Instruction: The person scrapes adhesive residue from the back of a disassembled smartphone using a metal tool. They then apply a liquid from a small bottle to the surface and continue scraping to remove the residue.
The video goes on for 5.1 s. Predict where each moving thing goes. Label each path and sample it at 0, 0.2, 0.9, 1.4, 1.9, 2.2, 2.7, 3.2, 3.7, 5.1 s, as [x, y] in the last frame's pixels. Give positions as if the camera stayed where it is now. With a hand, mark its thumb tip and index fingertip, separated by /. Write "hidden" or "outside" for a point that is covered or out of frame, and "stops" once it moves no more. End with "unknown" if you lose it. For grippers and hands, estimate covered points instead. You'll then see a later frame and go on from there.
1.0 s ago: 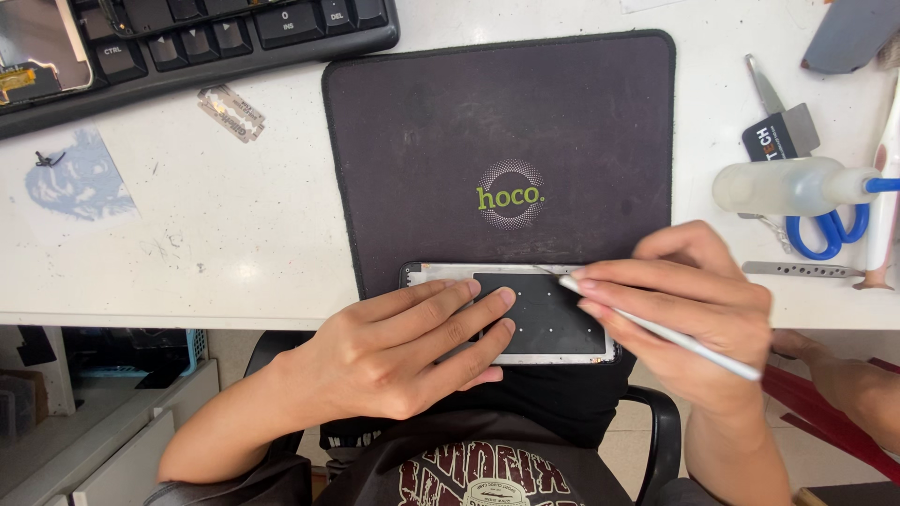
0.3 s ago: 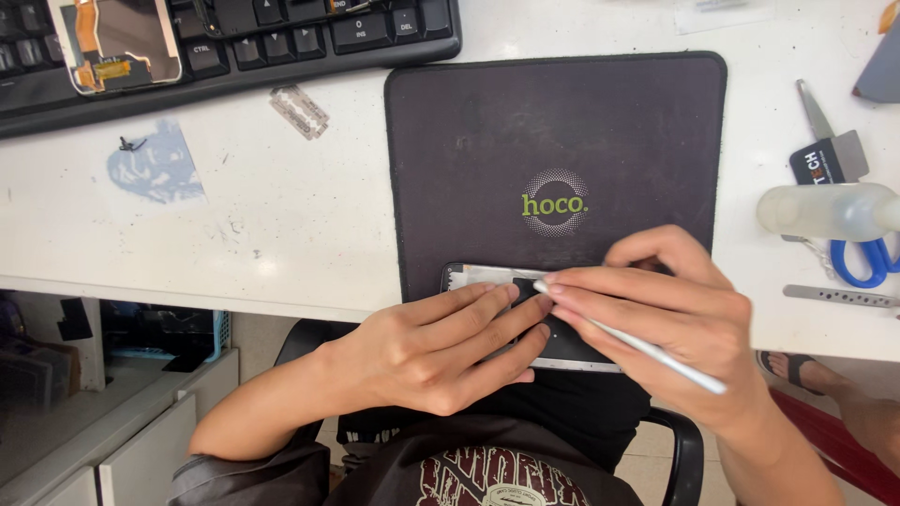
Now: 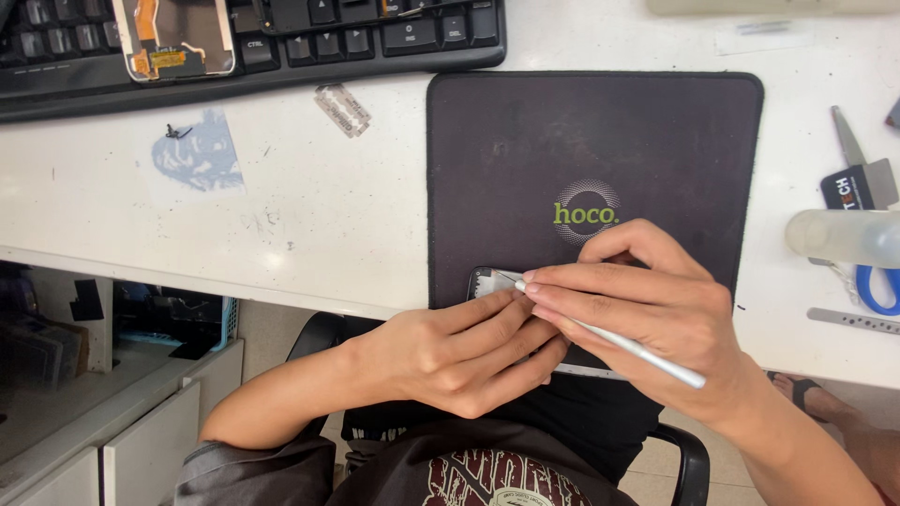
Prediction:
disassembled smartphone frame: [555, 323] [555, 324] [557, 360] [537, 361] [536, 355] [537, 352] [539, 353] [535, 356] stops
silver metal scraping knife: [602, 332] [594, 323] [749, 374] [674, 346] [673, 357] [669, 359] [685, 347] [687, 328] [691, 323] [607, 310]
left hand: [538, 351]/[547, 333] [536, 349]/[546, 329] [521, 388]/[550, 349] [507, 377]/[539, 351] [507, 375]/[542, 346] [509, 375]/[546, 346] [510, 374]/[543, 347] [505, 375]/[539, 346] stops
right hand: [543, 309]/[535, 282] [534, 307]/[525, 280] [753, 385]/[677, 302] [634, 325]/[640, 296] [621, 322]/[633, 301] [624, 320]/[633, 301] [627, 311]/[637, 288] [637, 309]/[638, 283] [634, 301]/[635, 277] [561, 300]/[563, 272]

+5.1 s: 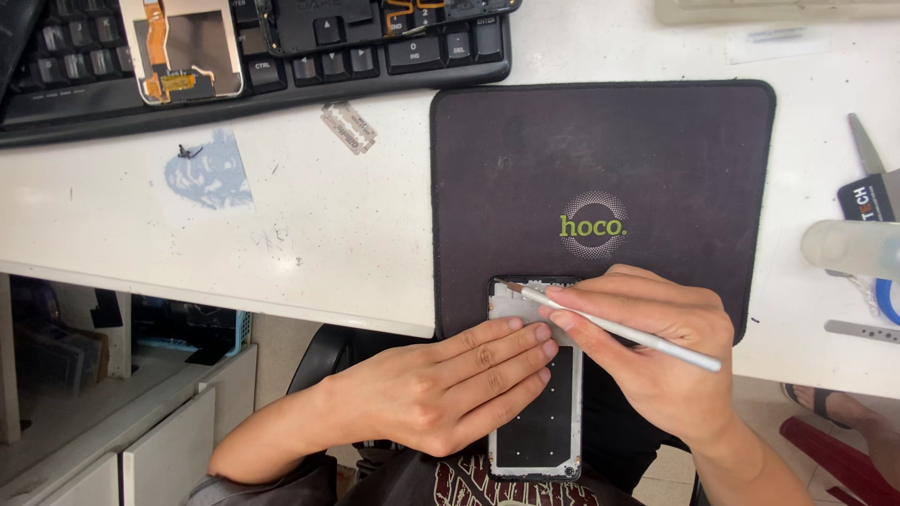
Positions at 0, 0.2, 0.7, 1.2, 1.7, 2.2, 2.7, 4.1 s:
disassembled smartphone frame: [536, 377] [535, 380] [535, 376] [537, 377] [567, 414] [495, 421] [482, 402] [580, 355]
silver metal scraping knife: [612, 326] [628, 331] [613, 323] [637, 338] [719, 340] [675, 339] [675, 352] [726, 312]
left hand: [505, 393]/[538, 365] [507, 394]/[541, 366] [507, 391]/[540, 363] [506, 396]/[538, 366] [507, 404]/[543, 377] [445, 384]/[454, 336] [441, 365]/[452, 324] [515, 292]/[576, 305]
right hand: [565, 316]/[566, 288] [569, 307]/[569, 280] [561, 314]/[560, 282] [587, 325]/[592, 293] [678, 316]/[693, 291] [715, 344]/[672, 291] [536, 393]/[514, 352] [734, 350]/[750, 336]

